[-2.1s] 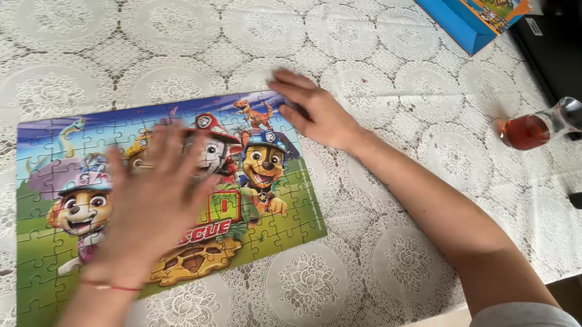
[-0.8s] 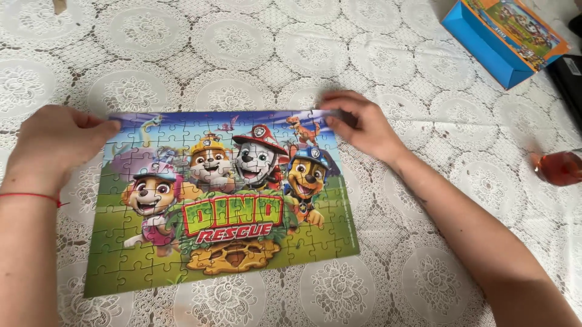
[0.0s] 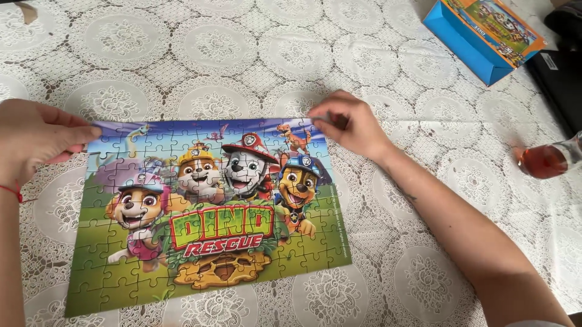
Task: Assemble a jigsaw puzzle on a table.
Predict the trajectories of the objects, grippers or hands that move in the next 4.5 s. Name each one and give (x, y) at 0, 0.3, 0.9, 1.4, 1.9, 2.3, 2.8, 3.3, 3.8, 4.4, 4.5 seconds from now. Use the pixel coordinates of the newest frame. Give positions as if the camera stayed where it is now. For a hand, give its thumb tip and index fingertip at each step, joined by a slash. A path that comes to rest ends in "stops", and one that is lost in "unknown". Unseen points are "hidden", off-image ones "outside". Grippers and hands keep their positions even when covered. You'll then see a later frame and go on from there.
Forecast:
left hand: (98, 135)/(88, 133) (105, 136)/(91, 134) (188, 143)/(163, 105) (276, 193)/(270, 147) (266, 207)/(252, 161) (247, 210)/(239, 178) (244, 191)/(236, 177) (251, 185)/(244, 161) (247, 177)/(243, 152) (280, 147)/(263, 131) (278, 145)/(262, 125)
right hand: (317, 125)/(310, 117) (321, 128)/(310, 129) (309, 127)/(308, 124) (348, 92)/(344, 80) (314, 171)/(287, 170) (299, 177)/(275, 171) (300, 164)/(280, 160) (300, 172)/(274, 160) (304, 147)/(285, 143) (309, 140)/(286, 118) (315, 132)/(295, 114)

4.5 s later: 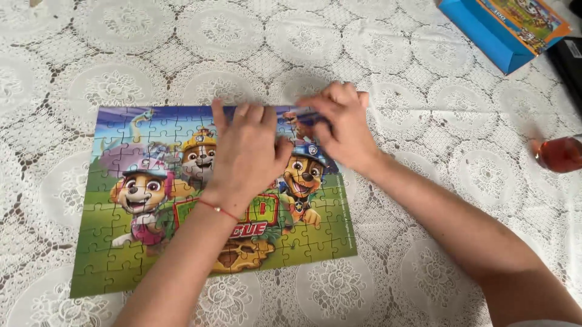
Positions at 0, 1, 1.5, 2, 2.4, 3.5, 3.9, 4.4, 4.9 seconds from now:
left hand: (284, 138)/(269, 116) (188, 160)/(177, 121) (221, 201)/(216, 150) (242, 224)/(224, 173) (232, 242)/(203, 191) (164, 239)/(111, 188) (121, 232)/(102, 179) (200, 188)/(192, 130) (256, 183)/(248, 128)
right hand: (323, 126)/(303, 106) (312, 153)/(290, 131) (287, 219)/(261, 165) (291, 205)/(264, 191) (290, 220)/(256, 204) (307, 192)/(287, 128) (314, 165)/(295, 122) (338, 133)/(314, 121) (311, 153)/(295, 110)

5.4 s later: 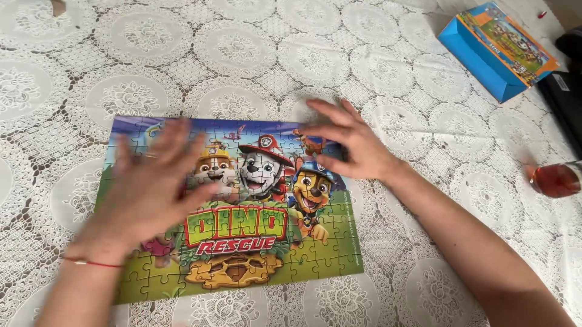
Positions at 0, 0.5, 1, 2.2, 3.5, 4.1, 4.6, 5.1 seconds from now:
left hand: (221, 189)/(208, 132) (169, 174)/(143, 119) (245, 205)/(237, 158) (168, 166)/(152, 120) (245, 254)/(246, 201) (192, 226)/(163, 178) (144, 234)/(91, 197) (157, 278)/(109, 229)
right hand: (318, 163)/(304, 135) (316, 165)/(308, 144) (328, 155)/(316, 128) (280, 203)/(263, 151) (273, 207)/(263, 151) (290, 188)/(278, 142) (308, 159)/(311, 114) (335, 154)/(316, 139)

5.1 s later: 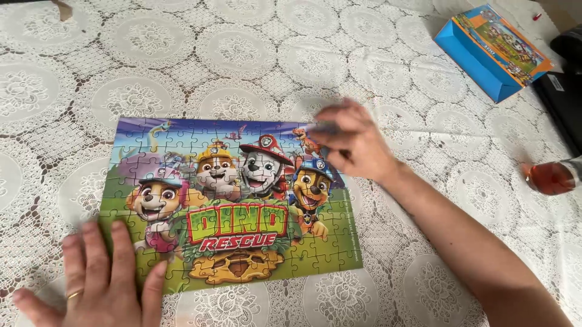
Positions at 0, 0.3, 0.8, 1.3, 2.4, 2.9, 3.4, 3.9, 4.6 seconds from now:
left hand: (160, 270)/(113, 224) (187, 273)/(156, 226) (153, 238)/(105, 215) (197, 235)/(151, 193) (251, 211)/(236, 172) (249, 203)/(233, 167) (240, 201)/(206, 157) (256, 194)/(227, 150) (259, 171)/(236, 128)
right hand: (331, 149)/(312, 136) (328, 147)/(307, 131) (325, 172)/(303, 160) (293, 189)/(278, 168) (268, 217)/(255, 164) (268, 224)/(245, 171) (266, 205)/(262, 143) (270, 215)/(258, 151) (271, 215)/(262, 147)

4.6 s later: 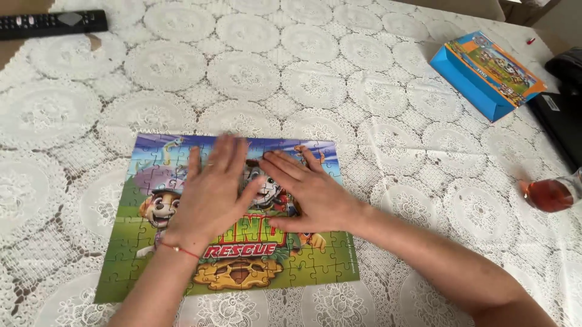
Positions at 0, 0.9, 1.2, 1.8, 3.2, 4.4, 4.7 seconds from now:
light blue edge puzzle piece: (140, 154) (140, 154) (140, 154) hidden (128, 169) (77, 169) (69, 167)
purple corner puzzle piece: (144, 139) (144, 139) (144, 139) (147, 143) (144, 145) (119, 141) (130, 145)
left hand: (261, 182)/(241, 142) (200, 169)/(197, 149) (137, 165)/(128, 141) (142, 144)/(128, 152) (142, 151)/(133, 157) (123, 157)/(125, 161) (119, 152)/(117, 155)
right hand: (272, 225)/(264, 160) (272, 221)/(264, 160) (295, 178)/(290, 137) (332, 153)/(331, 147) (333, 148)/(335, 132) (137, 144)/(138, 137) (146, 142)/(140, 138)

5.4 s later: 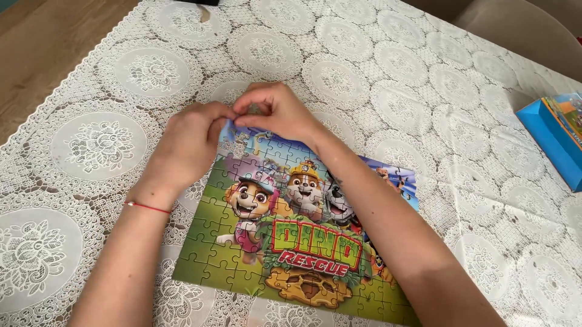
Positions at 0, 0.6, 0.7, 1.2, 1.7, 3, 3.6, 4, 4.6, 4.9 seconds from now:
light blue edge puzzle piece: (226, 134) (228, 143) (229, 142) (232, 140) (241, 106) (241, 144) (234, 140) (231, 140) (226, 144) (227, 147)
left hand: (224, 123)/(235, 116) (211, 144)/(242, 127) (214, 149)/(237, 124) (224, 141)/(236, 132) (222, 112)/(227, 88) (248, 135)/(247, 100) (227, 139)/(223, 111) (213, 137)/(206, 117) (226, 171)/(212, 157) (227, 170)/(213, 156)
right hand: (237, 126)/(233, 113) (251, 126)/(241, 113) (251, 126)/(242, 115) (264, 128)/(243, 118) (251, 110)/(235, 87) (285, 142)/(272, 122) (242, 146)/(238, 137) (241, 141)/(236, 135) (240, 150)/(231, 142) (241, 152)/(228, 140)

